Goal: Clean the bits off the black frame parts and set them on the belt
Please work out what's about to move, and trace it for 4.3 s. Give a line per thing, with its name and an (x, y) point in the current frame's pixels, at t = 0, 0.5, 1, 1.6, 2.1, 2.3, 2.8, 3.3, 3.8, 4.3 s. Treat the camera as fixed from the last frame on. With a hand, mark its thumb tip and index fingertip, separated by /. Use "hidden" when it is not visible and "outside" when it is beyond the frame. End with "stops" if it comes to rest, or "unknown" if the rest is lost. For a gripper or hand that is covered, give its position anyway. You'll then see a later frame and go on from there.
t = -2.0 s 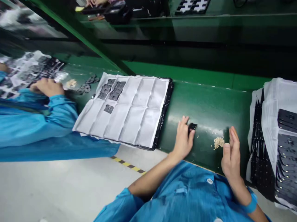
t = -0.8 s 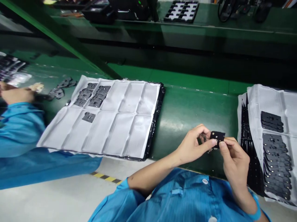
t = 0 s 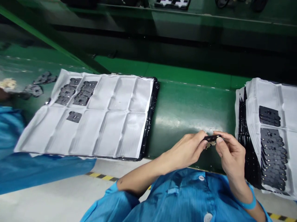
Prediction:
left hand: (206, 143)/(206, 146) (208, 145)/(206, 148) (206, 144)/(206, 146) (206, 144)/(205, 146) (203, 139)/(202, 149) (201, 137)/(199, 146) (201, 140)/(199, 146) (199, 138)/(198, 145) stops
right hand: (216, 138)/(212, 135) (217, 138)/(212, 139) (217, 140)/(211, 138) (216, 143)/(210, 139) (214, 141)/(211, 143) (213, 143)/(209, 143) stops

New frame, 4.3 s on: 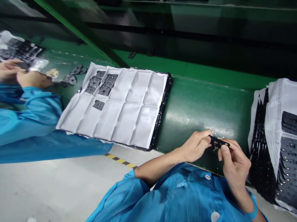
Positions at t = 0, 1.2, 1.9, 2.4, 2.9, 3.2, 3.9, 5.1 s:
black plastic frame part: (219, 143) (219, 136) (220, 141) (218, 139) (220, 139) (222, 141) (222, 145) (218, 145)
left hand: (210, 137)/(207, 146) (212, 138)/(215, 130) (216, 138)/(216, 140) (215, 137)/(214, 138) (218, 138)/(214, 138) (222, 142)/(216, 142) (221, 145)/(218, 146) (217, 140)/(218, 144)
right hand: (222, 146)/(218, 145) (225, 141)/(221, 141) (228, 140)/(221, 140) (227, 142)/(222, 134) (228, 138)/(220, 135) (231, 139)/(220, 138) (234, 143)/(224, 141) (225, 144)/(221, 143)

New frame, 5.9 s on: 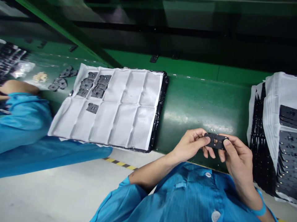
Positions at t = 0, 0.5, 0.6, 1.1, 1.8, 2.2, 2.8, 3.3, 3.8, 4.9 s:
black plastic frame part: (216, 141) (216, 142) (216, 142) (215, 143) (223, 134) outside (296, 105) (291, 106) stops
black plastic frame part: (176, 56) (176, 56) (176, 56) (176, 56) (176, 56) (176, 56) (193, 54) (200, 53) (236, 71) (228, 142)
left hand: (216, 138)/(209, 143) (216, 135)/(214, 141) (216, 136)/(215, 141) (211, 137)/(217, 142) (220, 127)/(216, 128) outside (288, 97)/(292, 100) (202, 57)/(196, 51) (218, 72)/(217, 77) (220, 146)/(217, 148)
right hand: (224, 140)/(217, 137) (223, 140)/(218, 139) (223, 140)/(218, 139) (222, 142)/(218, 141) (224, 141)/(220, 136) (215, 147)/(210, 146) (214, 145)/(209, 146) (214, 143)/(210, 141) (225, 143)/(221, 136) (231, 141)/(224, 141)

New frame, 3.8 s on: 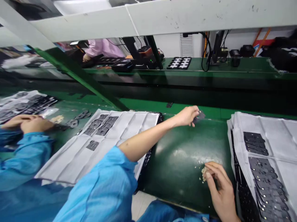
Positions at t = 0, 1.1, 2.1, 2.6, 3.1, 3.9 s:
black plastic frame part: (200, 115) (211, 173) (209, 170) (206, 171) stops
left hand: (197, 113)/(197, 116) (203, 177)/(201, 180) (202, 174)/(201, 177) (195, 162)/(191, 173) (194, 165)/(190, 173) (193, 163)/(191, 172)
right hand: (209, 174)/(205, 167) (211, 170)/(206, 170) (211, 170)/(208, 176) (207, 175)/(203, 180) stops

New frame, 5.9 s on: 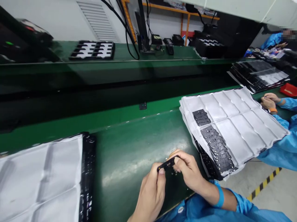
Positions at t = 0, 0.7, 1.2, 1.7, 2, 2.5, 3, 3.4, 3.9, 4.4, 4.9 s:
black plastic frame part: (168, 163) (168, 164) (169, 163) (170, 163) (170, 164) (170, 165) (171, 165) (170, 168) (169, 168) (169, 171) (167, 174)
left hand: (162, 168)/(164, 176) (161, 167)/(161, 178) (162, 169)/(163, 177) (163, 172)/(166, 178) (163, 171)/(164, 178) (164, 172)/(166, 179) (165, 171)/(166, 179) (162, 172)/(164, 182) (159, 169)/(163, 180) (158, 172)/(161, 184) (159, 171)/(160, 184)
right hand: (173, 158)/(169, 168) (174, 159)/(167, 162) (175, 158)/(169, 160) (173, 159)/(169, 164) (174, 159)/(168, 162) (174, 159)/(168, 165) (174, 163)/(168, 167) (177, 162)/(168, 160) (176, 165)/(168, 163) (175, 168)/(168, 167) (174, 172)/(164, 171)

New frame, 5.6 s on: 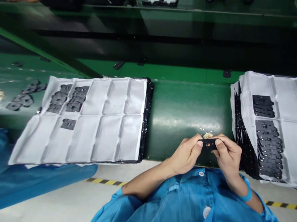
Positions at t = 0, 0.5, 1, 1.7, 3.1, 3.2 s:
black plastic frame part: (209, 144) (206, 144) (205, 144) (214, 141) (238, 101) (249, 91)
left hand: (204, 141)/(199, 151) (201, 138)/(195, 148) (199, 139)/(195, 147) (213, 146)/(203, 147) (243, 94)/(244, 93) (255, 85)/(257, 84)

